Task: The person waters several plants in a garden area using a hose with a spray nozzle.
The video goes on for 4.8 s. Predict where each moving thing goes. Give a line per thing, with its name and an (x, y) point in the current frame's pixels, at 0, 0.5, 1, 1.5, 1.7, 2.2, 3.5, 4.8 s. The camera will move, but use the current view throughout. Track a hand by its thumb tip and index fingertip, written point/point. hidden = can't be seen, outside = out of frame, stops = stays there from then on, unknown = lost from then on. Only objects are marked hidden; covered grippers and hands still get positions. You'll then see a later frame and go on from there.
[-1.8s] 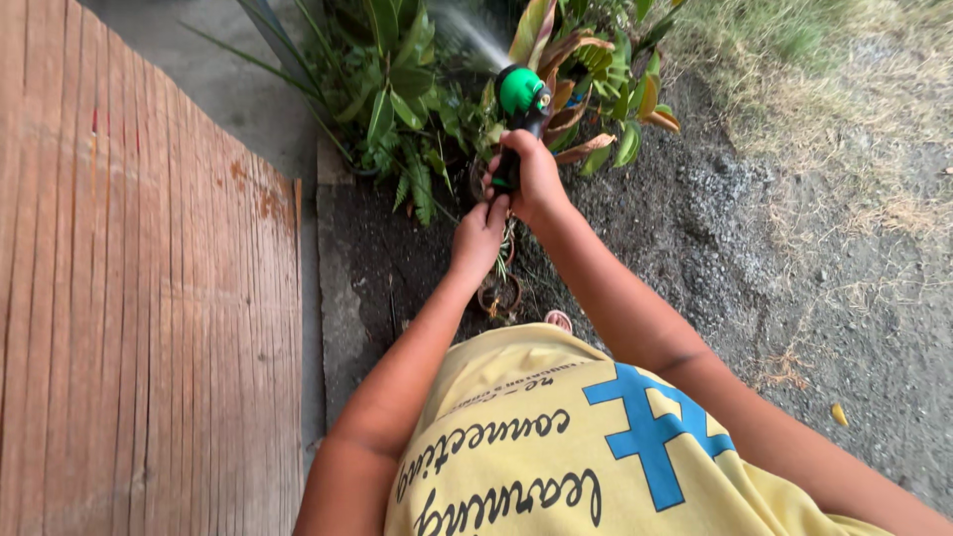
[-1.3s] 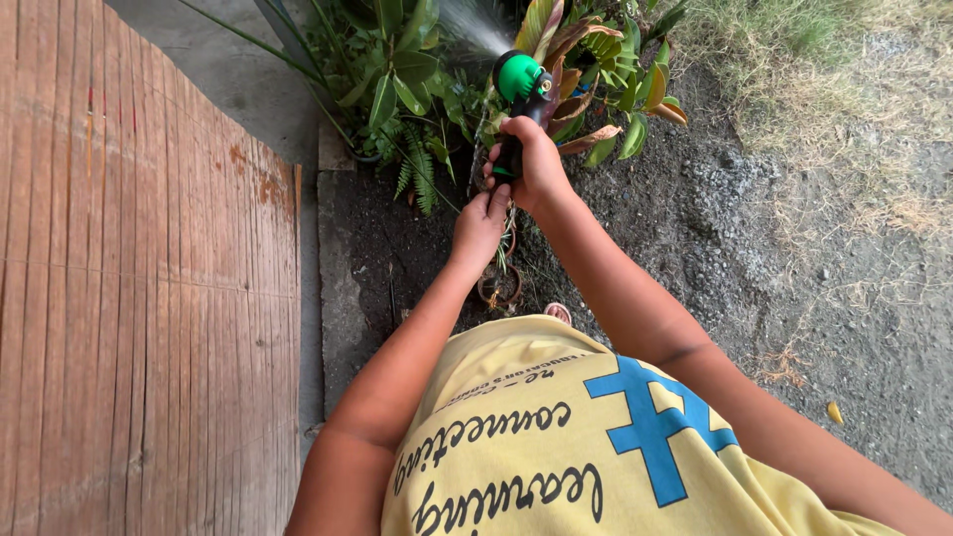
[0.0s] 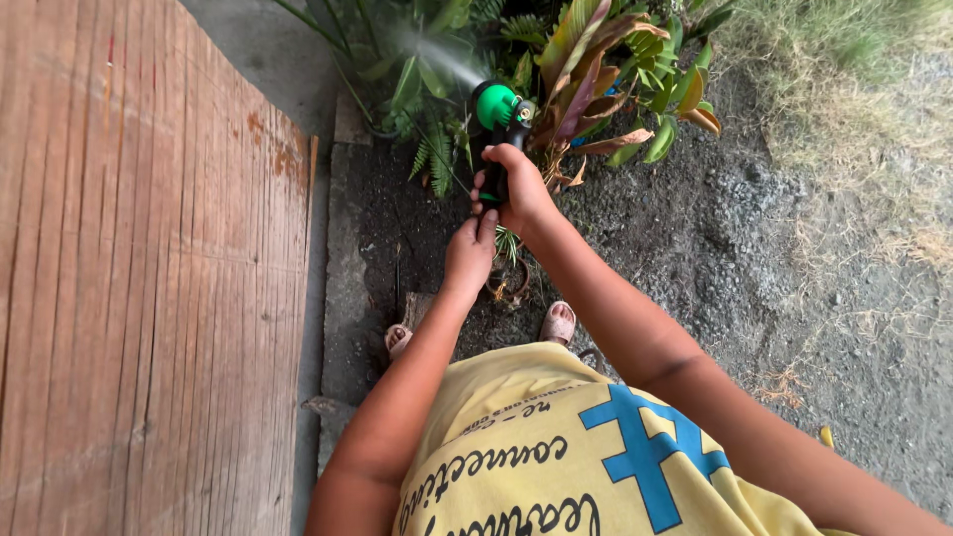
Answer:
green and black spray nozzle: (502, 130) (481, 154) (520, 179) (574, 213) (567, 203) (568, 212) (893, 28) outside
left hand: (493, 214)/(494, 239) (478, 230)/(482, 256) (502, 247)/(501, 273) (550, 267)/(545, 285) (550, 252)/(548, 276) (565, 252)/(566, 274) (798, 140)/(786, 163) outside
right hand: (492, 150)/(486, 156) (471, 170)/(469, 178) (509, 192)/(504, 198) (570, 215)/(561, 224) (563, 202)/(556, 214) (564, 203)/(560, 220) (877, 53)/(848, 57) outside

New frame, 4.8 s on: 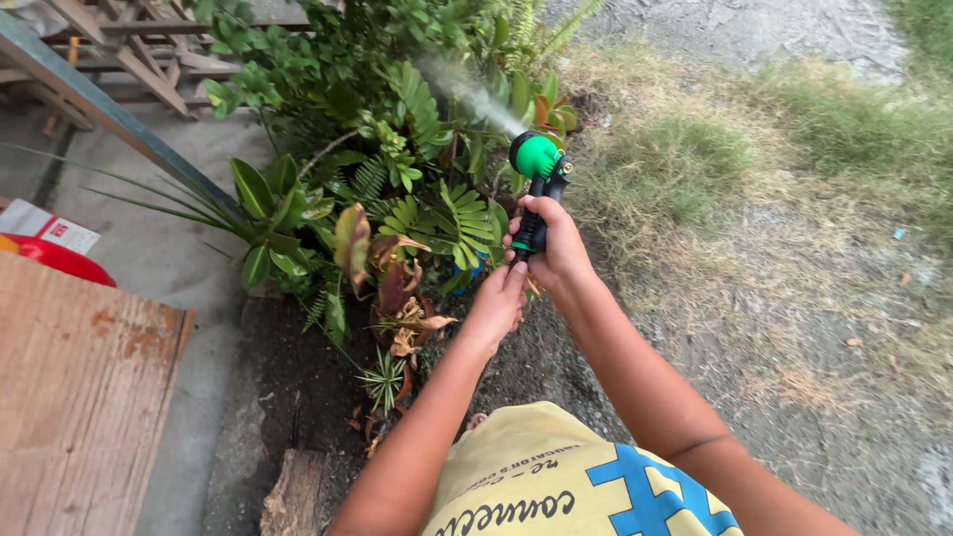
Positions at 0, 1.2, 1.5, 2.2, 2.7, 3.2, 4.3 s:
green and black spray nozzle: (539, 182) (593, 104) (598, 101) (613, 187) (683, 184) (697, 189) (767, 138)
dark reddish-brown garden hose: hidden hidden (522, 440) (514, 470) (525, 473) (559, 463) (658, 510)
left hand: (523, 265)/(528, 283) (591, 183)/(596, 205) (600, 185)/(608, 205) (627, 252)/(638, 271) (680, 254)/(686, 275) (701, 244)/(710, 268) (757, 235)/(737, 252)
right hand: (532, 201)/(523, 202) (594, 115)/(582, 126) (601, 115)/(589, 126) (614, 196)/(607, 207) (682, 194)/(673, 204) (692, 192)/(688, 203) (770, 164)/(745, 166)

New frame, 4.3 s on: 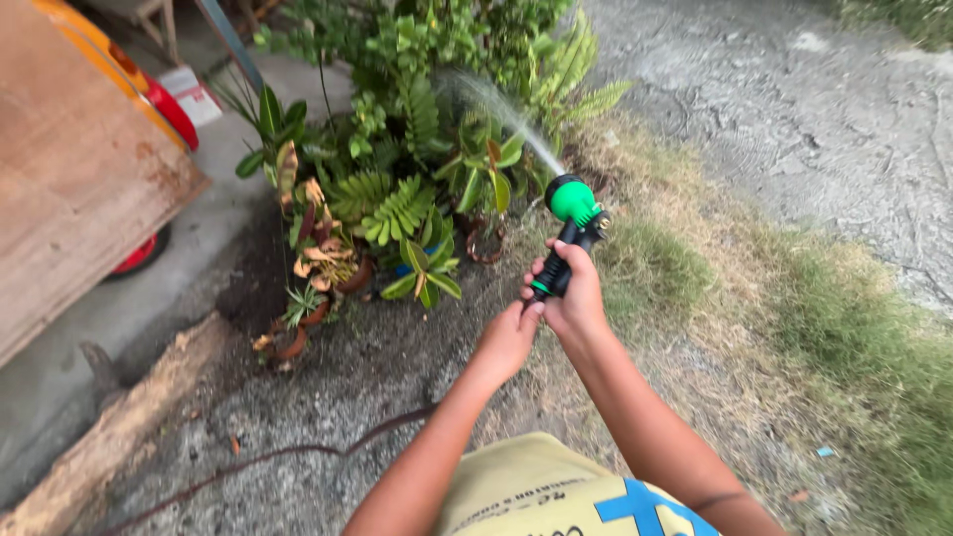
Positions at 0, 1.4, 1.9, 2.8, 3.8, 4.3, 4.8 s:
green and black spray nozzle: (572, 226) (546, 241) (591, 248) (609, 255) (507, 264) (438, 266) (420, 256)
dark reddish-brown garden hose: (298, 448) (259, 485) (279, 465) (295, 472) (200, 524) outside outside
left hand: (538, 306)/(531, 318) (524, 317)/(522, 341) (557, 314)/(552, 336) (569, 324)/(562, 343) (494, 340)/(496, 363) (436, 355)/(445, 373) (428, 346)/(439, 364)
right hand: (561, 247)/(551, 243) (537, 256)/(532, 259) (578, 258)/(572, 263) (596, 269)/(588, 271) (494, 282)/(497, 284) (425, 292)/(433, 292) (406, 284)/(409, 276)

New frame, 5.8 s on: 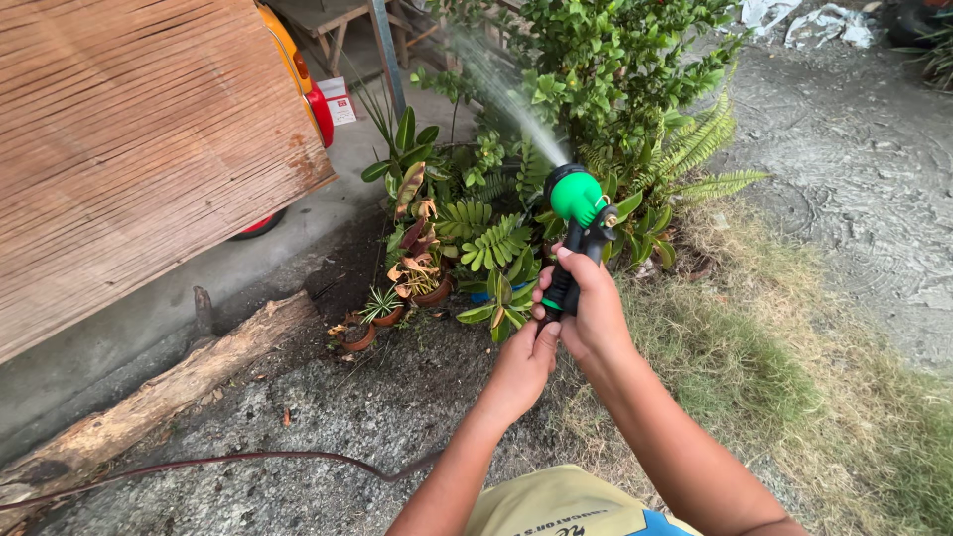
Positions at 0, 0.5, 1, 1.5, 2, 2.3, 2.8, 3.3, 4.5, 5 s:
green and black spray nozzle: (579, 226) (579, 246) (581, 259) (612, 254) (662, 258) (672, 256) (677, 231) (724, 205) (774, 231) (769, 258)
dark reddish-brown garden hose: (261, 454) (273, 443) (289, 432) (300, 424) (436, 442) (446, 440) (447, 433) (449, 425) hidden hidden
left hand: (556, 325)/(556, 343) (560, 330)/(560, 351) (563, 335)/(564, 358) (584, 332)/(580, 355) (615, 342)/(607, 361) (621, 343)/(615, 356) (625, 327)/(616, 339) (652, 311)/(642, 313) (694, 316)/(677, 321) (690, 335)/(675, 347)
right hand: (566, 253)/(560, 249) (568, 264)/(562, 266) (573, 273)/(564, 277) (603, 269)/(594, 271) (648, 278)/(637, 273) (655, 278)/(643, 272) (663, 256)/(649, 247) (705, 237)/(686, 224) (755, 253)/(738, 244) (752, 274)/(735, 267)

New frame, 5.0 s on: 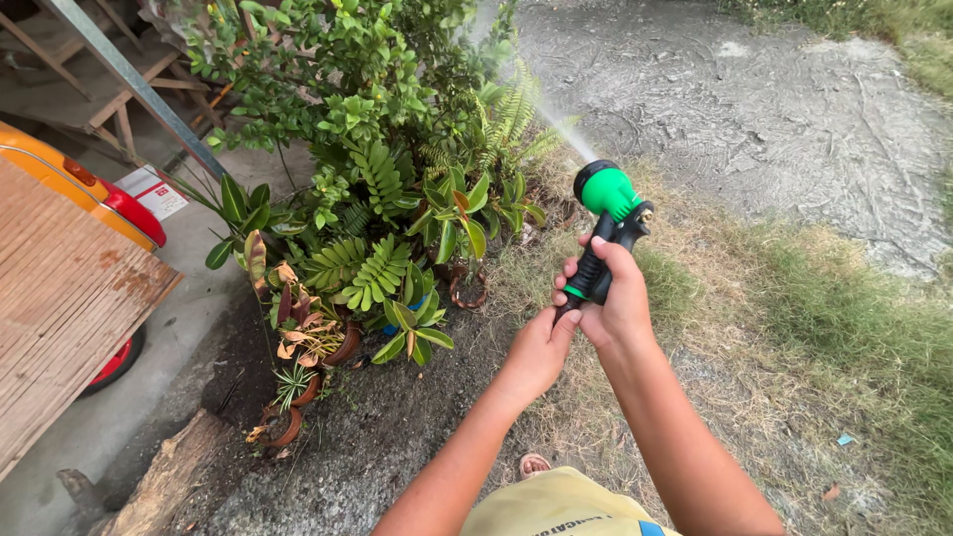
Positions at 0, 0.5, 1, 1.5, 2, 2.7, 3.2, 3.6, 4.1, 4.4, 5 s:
green and black spray nozzle: (608, 223) (612, 243) (634, 244) (630, 240) (593, 231) (544, 236) (528, 248) (556, 251) (532, 255) (486, 253) (423, 274)
left hand: (575, 315)/(569, 328) (580, 327)/(574, 335) (594, 330)/(586, 338) (590, 329)/(587, 336) (567, 328)/(561, 337) (530, 327)/(530, 339) (523, 328)/(523, 350) (541, 328)/(537, 349) (525, 342)/(527, 359) (492, 341)/(499, 357) (452, 355)/(466, 372)
right hand: (599, 243)/(585, 241) (603, 259)/(590, 259) (624, 261)/(611, 259) (619, 259)/(605, 255) (587, 256)/(572, 250) (540, 256)/(528, 255) (525, 264)/(515, 267) (551, 266)/(542, 268) (528, 276)/(519, 277) (480, 276)/(483, 282) (420, 298)/(425, 298)

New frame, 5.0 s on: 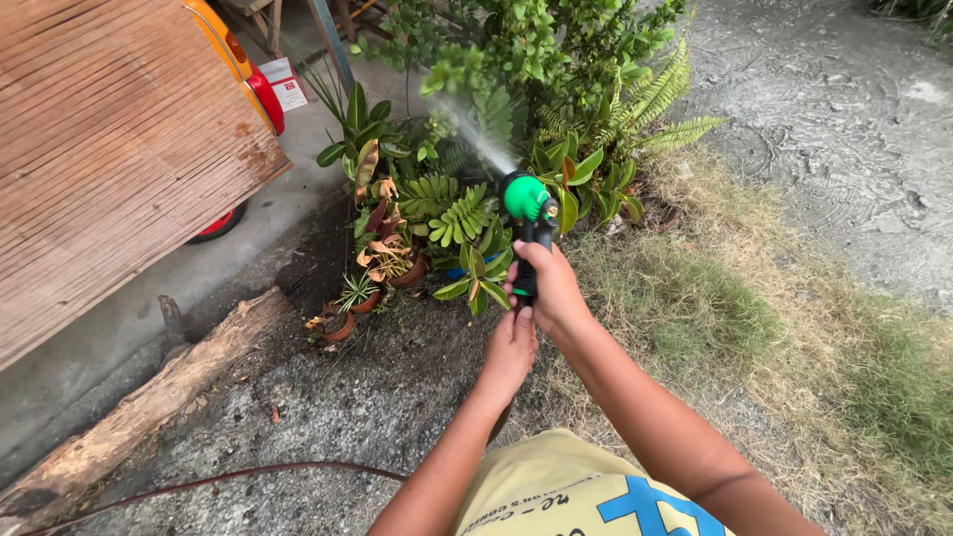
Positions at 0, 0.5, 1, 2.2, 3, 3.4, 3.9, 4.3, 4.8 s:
green and black spray nozzle: (529, 223) (537, 216) (566, 258) (610, 202) (583, 241) (623, 222) (623, 238) (607, 236) (633, 231)
dark reddish-brown garden hose: (268, 467) (279, 468) (538, 394) (517, 328) (532, 324) (546, 315) (548, 319) (544, 319) (554, 314)
left hand: (528, 311)/(534, 332) (524, 302)/(537, 323) (536, 228)/(559, 255) (525, 358)/(509, 367) (534, 336)/(531, 353) (547, 330)/(543, 336) (542, 340)/(531, 356) (538, 341)/(526, 365) (547, 333)/(532, 357)
right hand: (521, 246)/(522, 248) (526, 243)/(524, 241) (548, 285)/(549, 285) (598, 214)/(589, 219) (572, 255)/(566, 255) (608, 244)/(600, 237) (615, 242)/(604, 245) (602, 240)/(591, 246) (622, 237)/(613, 244)

